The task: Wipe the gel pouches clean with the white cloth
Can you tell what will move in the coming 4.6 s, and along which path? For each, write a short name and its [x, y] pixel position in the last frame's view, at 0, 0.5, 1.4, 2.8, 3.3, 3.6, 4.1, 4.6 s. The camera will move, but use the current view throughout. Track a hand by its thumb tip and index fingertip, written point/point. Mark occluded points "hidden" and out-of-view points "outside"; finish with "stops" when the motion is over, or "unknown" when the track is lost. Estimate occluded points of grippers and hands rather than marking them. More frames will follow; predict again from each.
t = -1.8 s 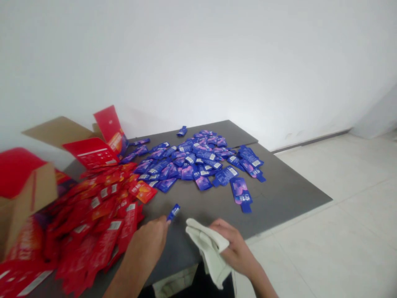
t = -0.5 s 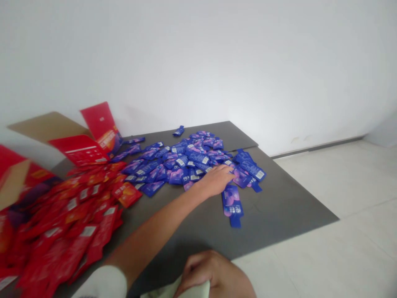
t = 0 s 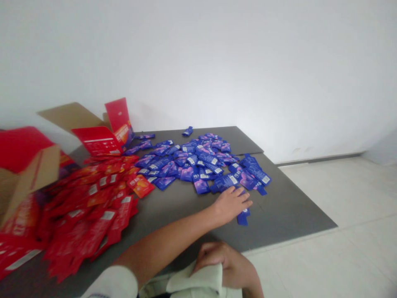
white cloth: [197, 283] [203, 284] [208, 289] [154, 239] [148, 256] [166, 215] [158, 232] [148, 253]
blue gel pouch: [242, 210] [240, 213] hidden [166, 231] [166, 232] [161, 242] [159, 244] [166, 233]
right hand: [204, 287]/[189, 280] [200, 282]/[197, 283] [204, 286]/[199, 284] [167, 233]/[156, 222] [163, 242]/[152, 234] [174, 221]/[164, 210] [170, 229]/[158, 218] [164, 241]/[151, 231]

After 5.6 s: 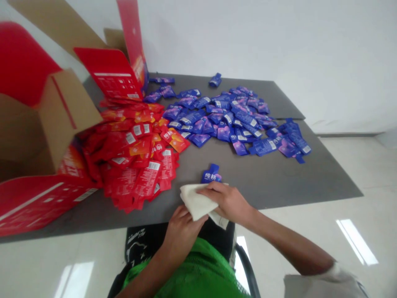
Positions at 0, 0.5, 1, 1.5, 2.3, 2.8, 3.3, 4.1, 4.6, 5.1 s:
white cloth: [200, 203] [204, 193] [206, 181] [211, 166] [201, 202] [202, 195] [201, 201] [212, 164] stops
blue gel pouch: [210, 184] [208, 186] [205, 193] [207, 189] [210, 183] [209, 183] [210, 183] [209, 188] stops
right hand: [211, 196]/[199, 187] [214, 189]/[202, 180] [215, 185]/[204, 174] [219, 176]/[209, 165] [212, 196]/[200, 188] [213, 191]/[202, 182] [211, 197]/[200, 189] [220, 169]/[210, 159] [220, 167]/[211, 158] [218, 170]/[209, 160]

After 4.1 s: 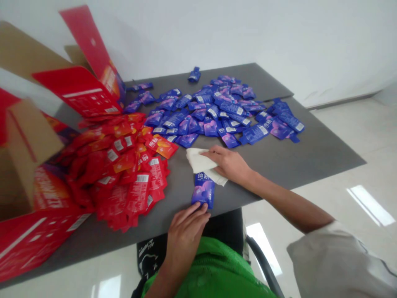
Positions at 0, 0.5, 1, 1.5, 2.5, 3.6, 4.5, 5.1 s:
white cloth: [203, 163] [204, 162] [202, 164] [202, 168] [251, 196] [269, 202] [261, 220] [260, 220]
blue gel pouch: [203, 189] [203, 188] [203, 189] [202, 191] [202, 179] [277, 118] [281, 119] [281, 119]
left hand: [205, 218]/[211, 215] [205, 218]/[211, 215] [205, 218]/[211, 215] [205, 219]/[211, 215] [212, 175]/[208, 175] [278, 126]/[284, 124] [230, 149]/[232, 141] [237, 146]/[232, 141]
right hand: [212, 166]/[200, 158] [212, 164]/[201, 156] [211, 167]/[200, 159] [210, 171]/[199, 163] [258, 192]/[244, 185] [289, 217]/[248, 210] [273, 220]/[249, 214] [267, 220]/[249, 215]

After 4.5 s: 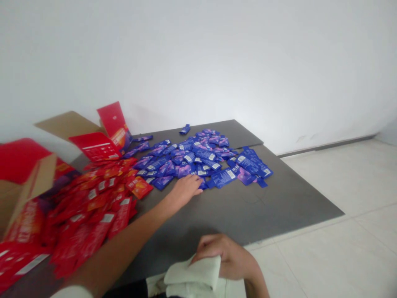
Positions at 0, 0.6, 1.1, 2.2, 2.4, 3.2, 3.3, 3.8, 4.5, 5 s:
white cloth: [195, 277] [196, 278] [200, 285] [208, 200] [185, 227] [197, 202] [180, 226] [178, 231] [196, 200] [188, 211]
blue gel pouch: [200, 182] [196, 183] [196, 214] [189, 218] [189, 218] [186, 222] [189, 217] [189, 215] [184, 221] [183, 224]
left hand: [200, 191]/[202, 184] [206, 189]/[202, 184] [194, 230]/[200, 216] [190, 266]/[188, 232] [189, 266]/[189, 237] [189, 263]/[187, 237] [189, 264]/[186, 243] [189, 263]/[186, 244] [188, 261]/[186, 237] [188, 261]/[185, 239]
right hand: [202, 277]/[188, 269] [200, 277]/[189, 270] [202, 279]/[192, 275] [214, 203]/[206, 193] [199, 221]/[188, 210] [204, 208]/[194, 196] [195, 220]/[183, 208] [193, 224]/[181, 214] [204, 205]/[194, 194] [199, 212]/[188, 201]

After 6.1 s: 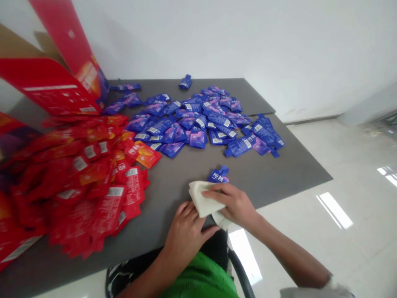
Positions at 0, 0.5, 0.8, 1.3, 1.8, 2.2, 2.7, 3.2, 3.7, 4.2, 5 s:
white cloth: [207, 200] [205, 200] [214, 182] [210, 188] [205, 195] [214, 177] [218, 170] [220, 166] [220, 165] [257, 188] [264, 216]
blue gel pouch: [215, 183] [215, 183] [211, 191] [213, 188] [215, 183] [210, 193] [212, 190] [214, 187] [215, 186] [218, 185] [278, 124]
left hand: [217, 223]/[212, 209] [217, 223]/[211, 209] [218, 223]/[212, 207] [217, 223]/[212, 208] [217, 223]/[211, 209] [218, 222]/[212, 206] [218, 222]/[214, 205] [219, 221]/[214, 204] [219, 223]/[214, 204] [217, 187]/[214, 168] [283, 130]/[291, 127]
right hand: [219, 197]/[205, 190] [216, 198]/[202, 190] [227, 184]/[212, 172] [224, 188]/[209, 176] [220, 192]/[206, 180] [227, 182]/[212, 168] [229, 176]/[215, 161] [229, 172]/[216, 159] [230, 172]/[218, 158] [260, 188]/[256, 176] [267, 211]/[251, 204]

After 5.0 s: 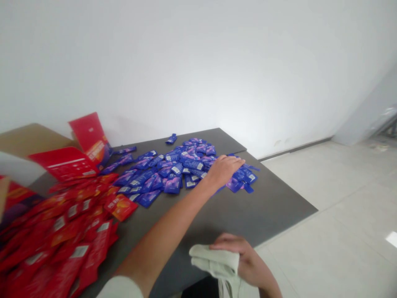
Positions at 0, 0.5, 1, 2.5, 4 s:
white cloth: [218, 267] [216, 264] [216, 272] [219, 268] [160, 245]
blue gel pouch: [233, 163] [231, 170] stops
blue gel pouch: [214, 186] [214, 186] [214, 186] [217, 197] [150, 258]
left hand: [236, 168]/[244, 164] [230, 180]/[237, 175] [209, 200]/[205, 189] [213, 201]/[210, 201] outside/[155, 280]
right hand: [220, 259]/[207, 252] [220, 262]/[208, 254] [218, 264]/[206, 258] [216, 268]/[210, 265] [173, 242]/[157, 231]

